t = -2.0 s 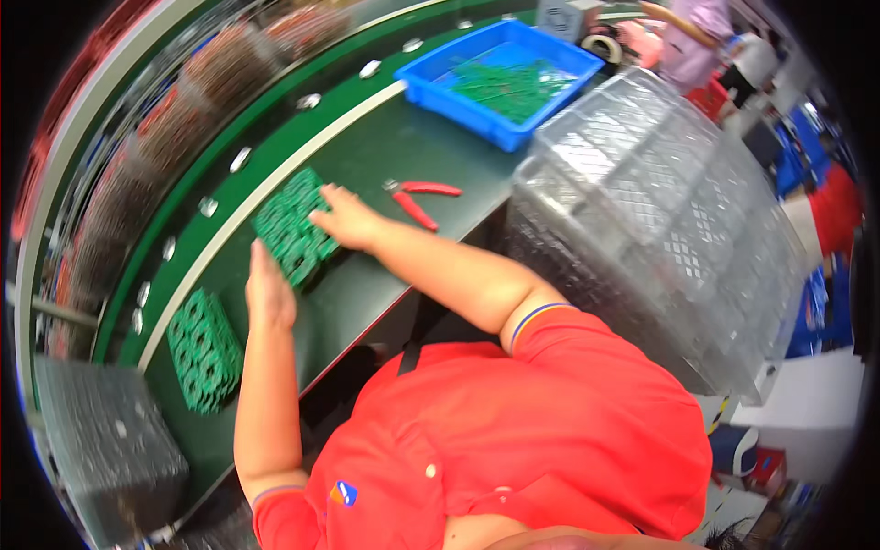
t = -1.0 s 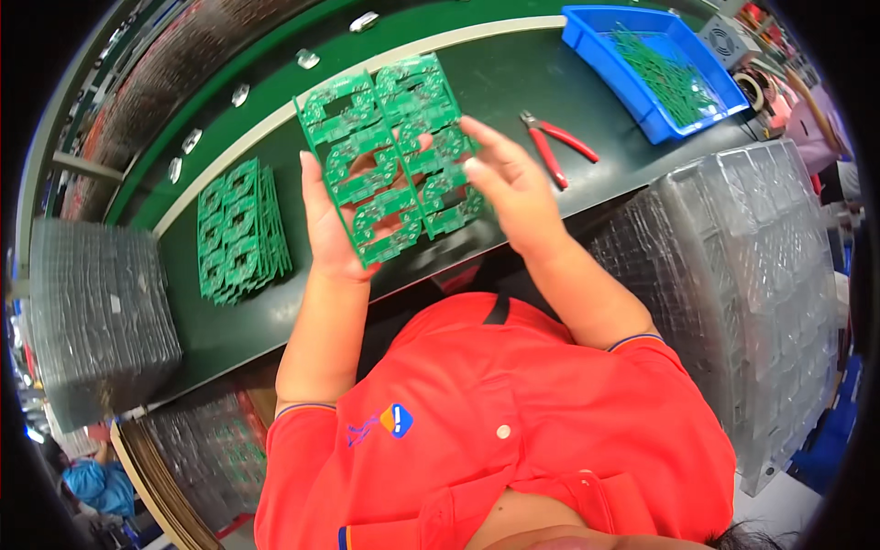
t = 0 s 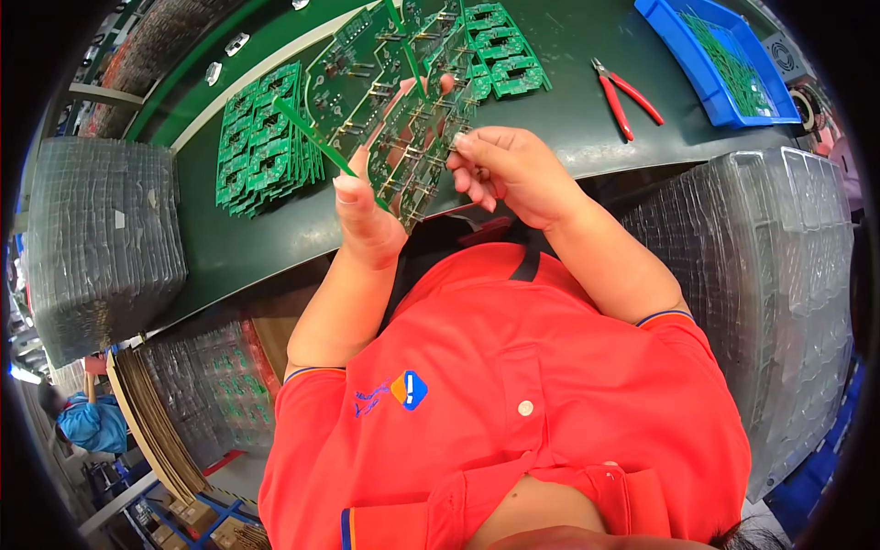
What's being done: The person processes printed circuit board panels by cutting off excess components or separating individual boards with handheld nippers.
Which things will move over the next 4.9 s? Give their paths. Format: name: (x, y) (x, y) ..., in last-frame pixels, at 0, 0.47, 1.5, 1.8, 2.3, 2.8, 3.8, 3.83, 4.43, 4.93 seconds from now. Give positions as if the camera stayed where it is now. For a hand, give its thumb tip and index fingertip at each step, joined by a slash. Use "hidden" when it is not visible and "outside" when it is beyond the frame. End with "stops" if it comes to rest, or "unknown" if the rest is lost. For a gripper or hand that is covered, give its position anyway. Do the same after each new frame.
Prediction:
green circuit board panel: (385, 107) (402, 97) (417, 94) (426, 99) (436, 115) (413, 114) (434, 116) (436, 117) (420, 106) (425, 112)
left hand: (320, 183)/(411, 78) (351, 157)/(411, 63) (398, 183)/(426, 78) (391, 191)/(419, 81) (386, 216)/(438, 91) (350, 210)/(415, 92) (379, 204)/(435, 100) (390, 203)/(436, 100) (403, 190)/(415, 98) (410, 199)/(423, 109)
right hand: (466, 144)/(457, 164) (442, 170)/(440, 195) (441, 164)/(441, 187) (459, 146)/(453, 168) (475, 121)/(472, 145) (503, 110)/(494, 132) (465, 146)/(456, 178) (461, 150)/(453, 182) (451, 171)/(448, 205) (449, 152)/(441, 187)

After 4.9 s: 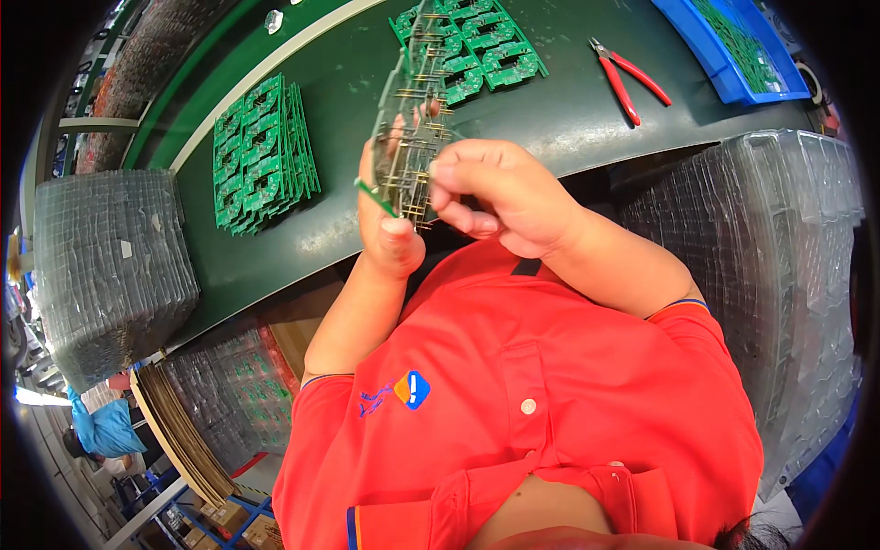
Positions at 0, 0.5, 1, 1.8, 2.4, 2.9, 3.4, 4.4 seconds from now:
green circuit board panel: (410, 121) (403, 132) (411, 142) (439, 144) (422, 135) (430, 125) (424, 123) (429, 132)
left hand: (397, 223)/(411, 114) (370, 254)/(396, 122) (355, 255)/(410, 131) (393, 245)/(420, 140) (388, 247)/(418, 145) (407, 233)/(427, 139) (405, 226)/(419, 131) (412, 235)/(423, 139)
right hand: (439, 161)/(435, 198) (471, 123)/(461, 148) (481, 102)/(477, 127) (485, 82)/(475, 117) (465, 128)/(457, 167) (444, 157)/(441, 197) (436, 164)/(446, 216) (476, 113)/(466, 156)

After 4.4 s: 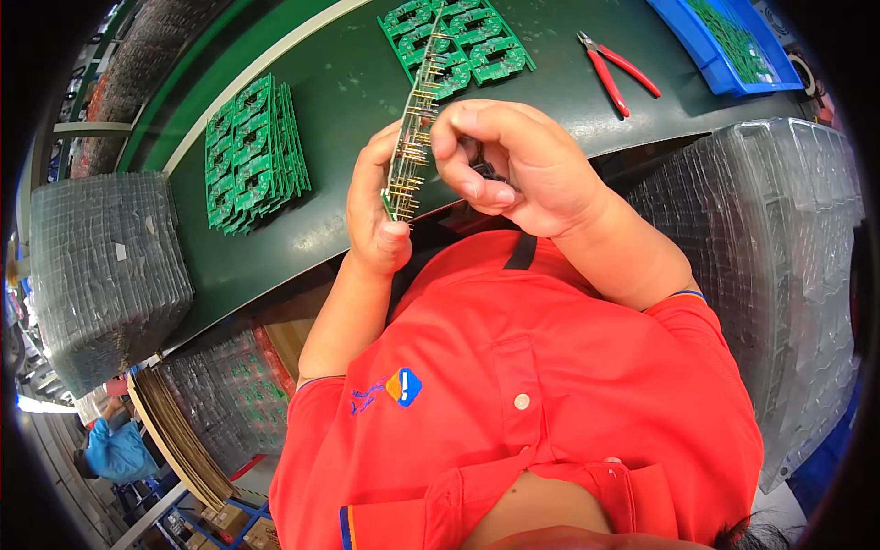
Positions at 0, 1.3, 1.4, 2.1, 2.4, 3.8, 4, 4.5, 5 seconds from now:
green circuit board panel: (415, 126) (409, 138) (408, 137) (395, 141) (395, 134) (234, 121) (217, 135) (236, 155) (236, 155)
left hand: (399, 228)/(410, 134) (363, 231)/(404, 130) (359, 229)/(401, 129) (355, 227)/(406, 138) (355, 240)/(386, 138) (180, 141)/(210, 120) (175, 134)/(192, 126) (254, 54)/(258, 57) (393, 20)/(388, 33)
right hand: (460, 105)/(450, 148) (472, 81)/(458, 119) (474, 79)/(460, 116) (434, 88)/(411, 139) (431, 98)/(418, 142) (556, 69)/(555, 79) (546, 77)/(545, 88) (541, 75)/(541, 88) (549, 85)/(548, 99)

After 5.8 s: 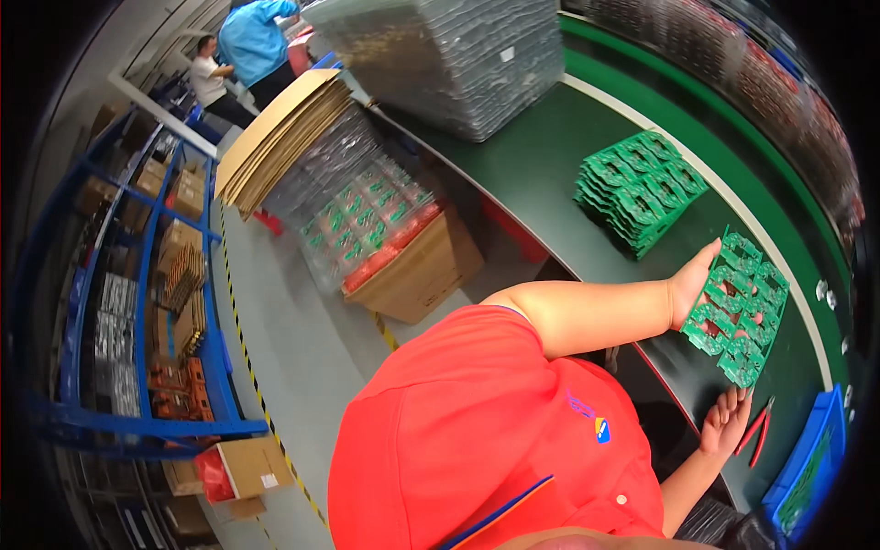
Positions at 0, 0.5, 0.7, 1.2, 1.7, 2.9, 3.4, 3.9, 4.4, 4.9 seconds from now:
green circuit board panel: (737, 307) (740, 287) (740, 278) (736, 299) (739, 316) (749, 334) (748, 345) (744, 348) (743, 343) (741, 350)
left hand: (719, 234)/(759, 273) (709, 200)/(763, 257) (708, 187)/(757, 252) (708, 250)/(758, 294) (711, 282)/(763, 326) (729, 315)/(755, 307) (719, 330)/(746, 301) (700, 301)/(739, 301) (703, 309)/(734, 296) (720, 346)/(737, 317)
right hand: (750, 392)/(741, 398) (746, 391)/(742, 392) (746, 377)/(733, 389) (727, 367)/(710, 369) (724, 373)/(708, 374) (702, 359)/(682, 366) (706, 364)/(692, 366) (726, 365)/(705, 369) (743, 373)/(725, 373) (731, 356)/(715, 359)

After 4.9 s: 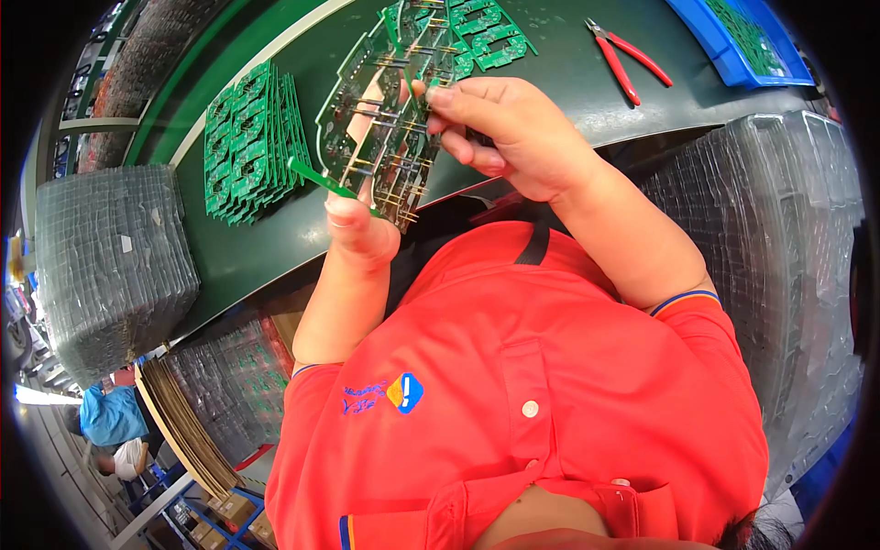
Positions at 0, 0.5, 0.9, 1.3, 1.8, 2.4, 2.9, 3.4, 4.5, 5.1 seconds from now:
green circuit board panel: (385, 113) (363, 101) (377, 108) (366, 124) (388, 133) (389, 126) (383, 119) (402, 57) (430, 123) (432, 130)
left hand: (309, 208)/(387, 77) (290, 180)/(368, 68) (345, 199)/(363, 73) (311, 225)/(360, 87) (319, 242)/(370, 106) (340, 231)/(377, 103) (345, 202)/(390, 95) (374, 181)/(391, 88) (405, 243)/(423, 115) (323, 241)/(385, 133)
right hand: (445, 99)/(441, 127) (412, 130)/(414, 171) (423, 125)/(417, 163) (457, 95)/(444, 126) (468, 65)/(455, 98) (457, 52)/(443, 91) (418, 95)/(408, 142) (401, 127)/(403, 172) (479, 48)/(456, 85) (476, 45)/(474, 73)

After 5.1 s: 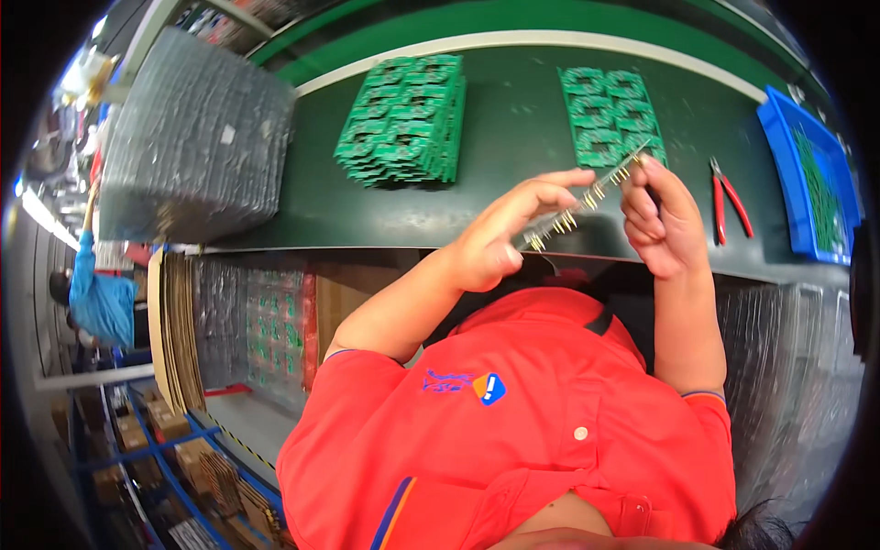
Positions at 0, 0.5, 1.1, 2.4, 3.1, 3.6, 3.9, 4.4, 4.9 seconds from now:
green circuit board panel: (588, 201) (387, 97) (400, 106) stops
green circuit board panel: (610, 115) (610, 115) (610, 118) (630, 134) (608, 97) (596, 105) (568, 106) (529, 101) (541, 91)
left hand: (498, 245)/(562, 186) (350, 59)/(366, 69) (563, 93)/(546, 100) (598, 98)/(586, 95) (547, 46)/(602, 55) (512, 61)/(587, 51) (479, 62)/(574, 65) (440, 78)/(559, 62) (458, 66)/(541, 48)
right hand: (651, 158)/(640, 178) (669, 176)/(665, 192) (681, 199)/(676, 218) (694, 212)/(689, 225) (715, 206)/(711, 220) (677, 209)/(671, 228) (663, 212)/(652, 215) (650, 215)/(642, 216) (653, 197)/(646, 210)

